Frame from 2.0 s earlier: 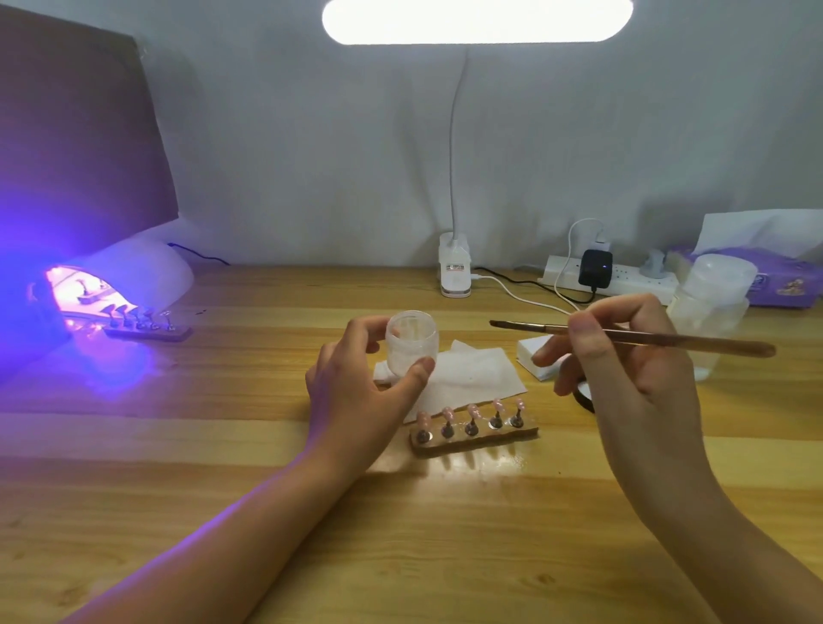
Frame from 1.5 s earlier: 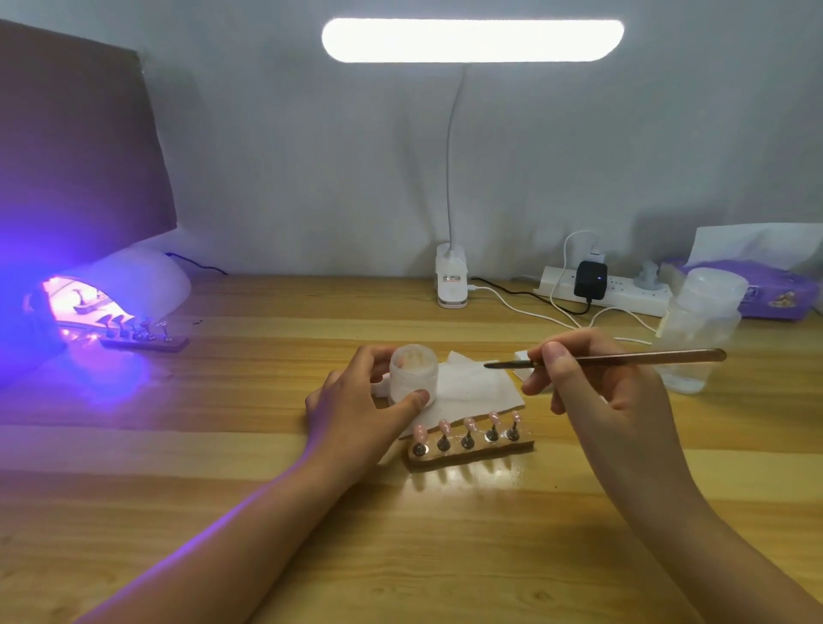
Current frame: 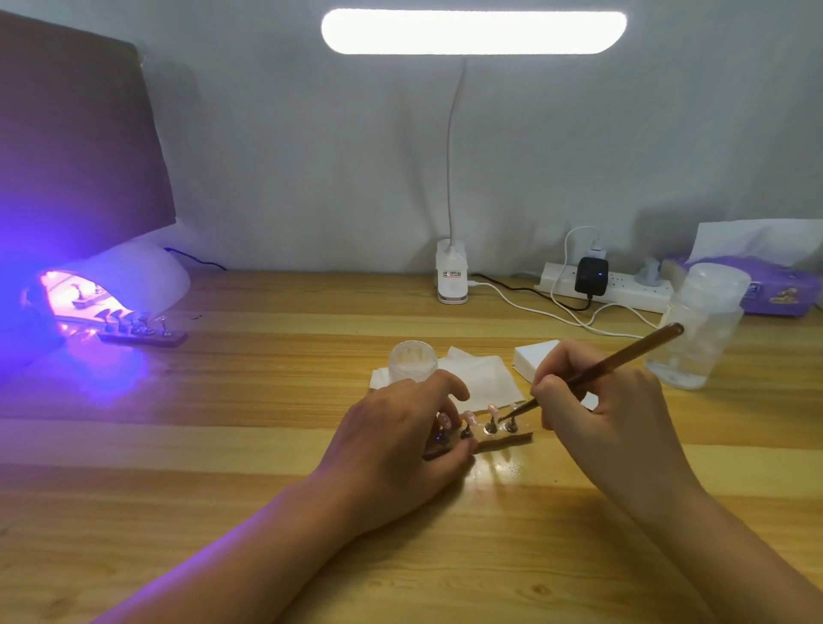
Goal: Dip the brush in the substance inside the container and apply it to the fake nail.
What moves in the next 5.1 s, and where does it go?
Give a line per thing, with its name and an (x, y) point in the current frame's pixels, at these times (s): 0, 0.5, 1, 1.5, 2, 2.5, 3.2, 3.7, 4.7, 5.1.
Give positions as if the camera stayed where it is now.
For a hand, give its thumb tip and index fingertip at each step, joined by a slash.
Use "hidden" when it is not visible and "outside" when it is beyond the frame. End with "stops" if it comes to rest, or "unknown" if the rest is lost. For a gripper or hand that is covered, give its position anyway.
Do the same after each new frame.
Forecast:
wooden-handled nail brush: (592, 373) (584, 376) (583, 376) (591, 372) (582, 377) (581, 375) (579, 376) (587, 361) (529, 418) (535, 410)
left hand: (480, 441)/(472, 395) (475, 440)/(477, 398) (471, 441)/(481, 398) (472, 438)/(484, 403) (473, 442)/(484, 403) (473, 441)/(484, 404) (473, 439)/(483, 402) (472, 436)/(483, 403) (436, 449)/(435, 417) (439, 437)/(423, 417)
right hand: (536, 379)/(528, 393) (529, 375)/(521, 391) (530, 380)/(525, 395) (537, 375)/(530, 395) (527, 377)/(524, 397) (527, 375)/(523, 393) (525, 375)/(523, 393) (539, 349)/(532, 366) (486, 448)/(505, 393) (491, 438)/(515, 386)

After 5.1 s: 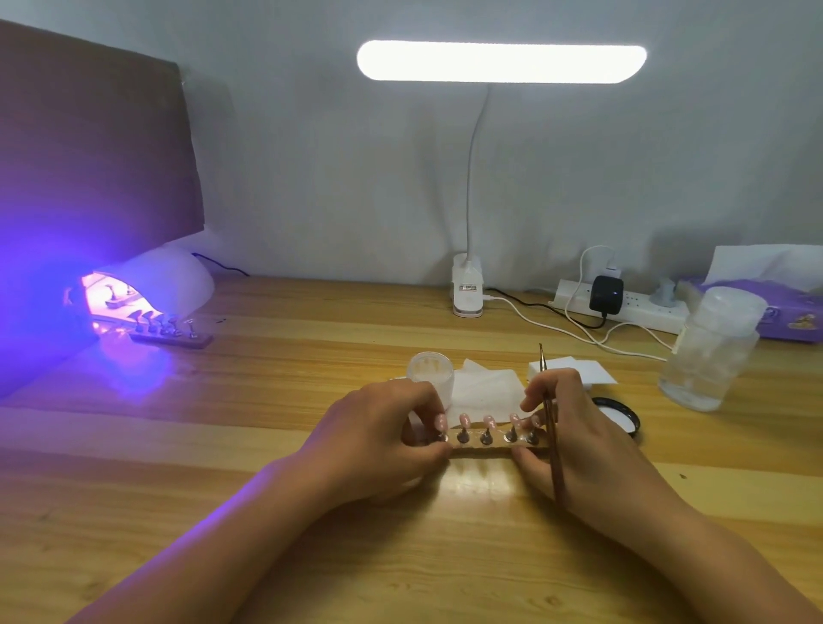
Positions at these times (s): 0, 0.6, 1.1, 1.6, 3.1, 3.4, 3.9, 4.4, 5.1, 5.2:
wooden-handled nail brush: (550, 425) (556, 424) (560, 447) (581, 473) (596, 409) (598, 408) (630, 395) (602, 397) (625, 391) (628, 384)
pink fake nail on metal peg: (441, 427) (453, 417) (467, 396) (469, 396) (464, 399) (467, 400) (471, 399) (474, 407) stops
left hand: (455, 447)/(439, 427) (461, 416)/(447, 410) (467, 402)/(474, 397) (469, 403)/(476, 401) (464, 411)/(474, 398) (462, 412)/(473, 404) (466, 405)/(476, 396) stops
right hand: (506, 450)/(531, 400) (505, 441)/(537, 395) (515, 401)/(507, 372) (507, 428)/(501, 412) (521, 396)/(515, 396) (523, 398)/(517, 398) (544, 384)/(540, 391) (524, 388)/(523, 399) (544, 377)/(537, 389) (551, 372)/(536, 379)

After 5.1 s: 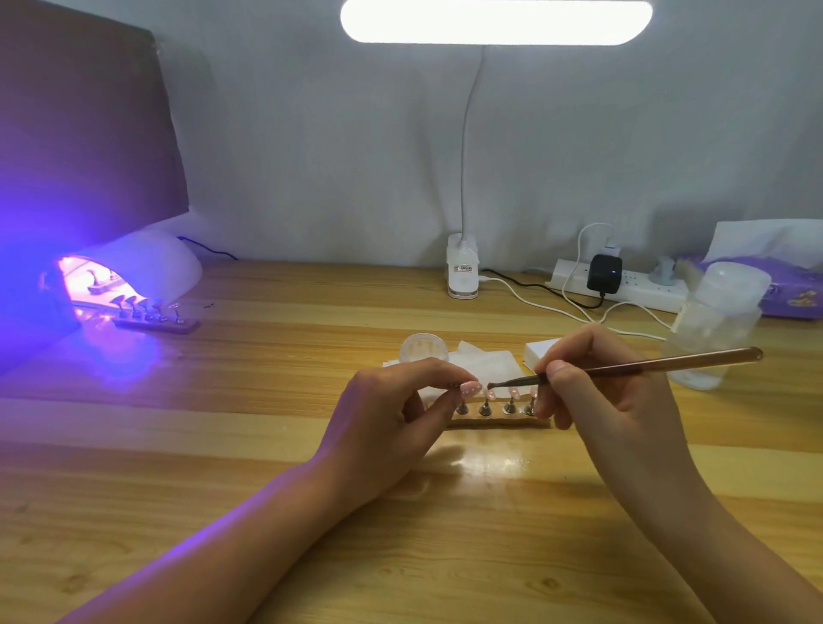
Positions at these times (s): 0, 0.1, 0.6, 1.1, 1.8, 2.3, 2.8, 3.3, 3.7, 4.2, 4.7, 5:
wooden-handled nail brush: (625, 369) (629, 363) (621, 384) (615, 380) (564, 398) (569, 398) (616, 370) (639, 352) (577, 361) (541, 387) stops
small translucent jar: (423, 347) (423, 347) (423, 347) (423, 347) (423, 347) (423, 347) (423, 347) (423, 347) (427, 363) (446, 354) (468, 369) (465, 369)
pink fake nail on metal peg: (469, 389) (468, 388) (448, 379) (445, 396) (443, 400) stops
left hand: (466, 389)/(473, 383) (463, 390)/(472, 382) (444, 394)/(451, 384) (441, 403)/(453, 400) (445, 409)/(447, 409) (447, 409)/(448, 410) (452, 407)/(423, 400) (412, 373)/(400, 331) (429, 379)/(416, 338) (455, 383)/(421, 312) (475, 396)/(446, 321) (472, 395)/(445, 323)
right hand: (541, 357)/(533, 369) (548, 351)/(533, 359) (546, 363)/(534, 349) (550, 360)/(539, 349) (504, 395)/(512, 393) (508, 398)/(517, 398) (547, 354)/(550, 354) (604, 328)/(585, 327) (545, 348)/(536, 337) (509, 377)/(520, 372) (509, 382)/(520, 377) (505, 381)/(516, 377)

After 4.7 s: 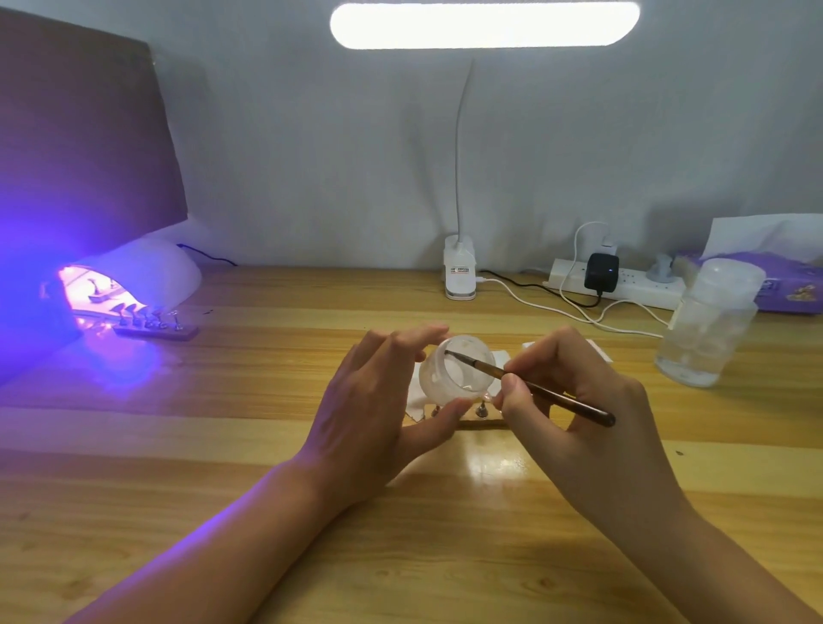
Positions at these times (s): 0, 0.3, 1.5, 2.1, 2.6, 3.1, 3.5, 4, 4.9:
wooden-handled nail brush: (530, 386) (530, 387) (618, 339) (603, 351) (589, 360) (591, 359) (602, 355) stops
small translucent jar: (457, 371) (455, 370) (406, 350) (409, 357) stops
left hand: (469, 398)/(439, 323) (467, 396)/(439, 325) (420, 350)/(385, 319) (416, 377)/(391, 344) (453, 428)/(427, 400) (449, 421)/(427, 404) stops
right hand: (502, 383)/(512, 378) (498, 382)/(508, 378) (597, 311)/(568, 305) (547, 358)/(552, 355) (532, 371)/(539, 367) (538, 369)/(543, 366) (544, 364)/(551, 362) (536, 372)/(545, 369) (540, 371)/(547, 369)

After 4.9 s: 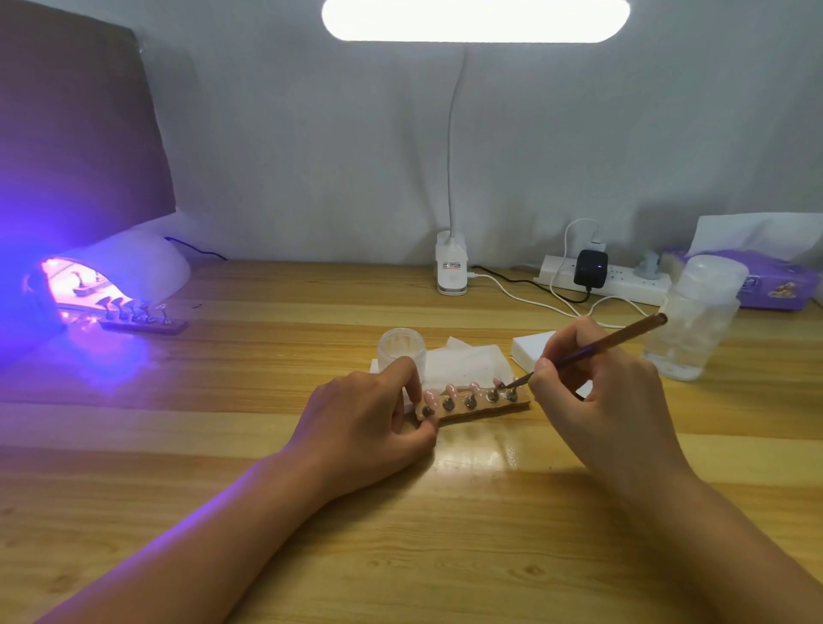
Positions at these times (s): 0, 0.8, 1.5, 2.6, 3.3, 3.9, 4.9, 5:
wooden-handled nail brush: (585, 352) (563, 367) (571, 369) (573, 360) (563, 372) (568, 383) (593, 356) (593, 356)
right hand: (530, 364)/(536, 362) (505, 372)/(510, 371) (512, 379)/(517, 377) (517, 357)/(529, 366) (508, 371)/(515, 369) (509, 381)/(520, 384) (535, 351)/(541, 359) (535, 355)/(540, 362)

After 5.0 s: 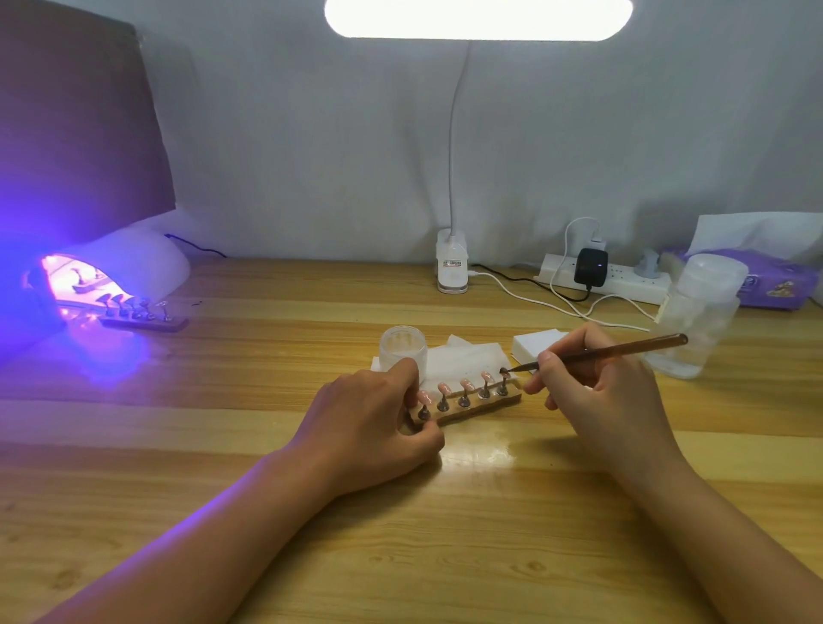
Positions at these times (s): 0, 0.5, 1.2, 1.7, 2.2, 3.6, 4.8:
wooden-handled nail brush: (594, 354) (599, 354) (618, 352) (609, 345) (610, 349) (579, 381) (561, 430)
small translucent jar: (403, 349) (403, 349) (403, 349) (403, 349) (403, 349) (403, 349) (432, 359)
wooden stand with fake nails: (464, 407) (465, 406) (465, 405) (470, 400) (473, 398) (479, 393) (479, 393)
left hand: (438, 421)/(411, 405) (436, 425)/(409, 405) (438, 421)/(412, 405) (438, 412)/(419, 396) (439, 412)/(421, 397) (391, 366)/(376, 336) (449, 391)/(413, 309)
right hand: (536, 352)/(542, 360) (536, 355)/(542, 361) (550, 350)/(551, 350) (550, 346)/(543, 339) (557, 343)/(548, 340) (549, 361)/(551, 344) (535, 412)/(539, 406)

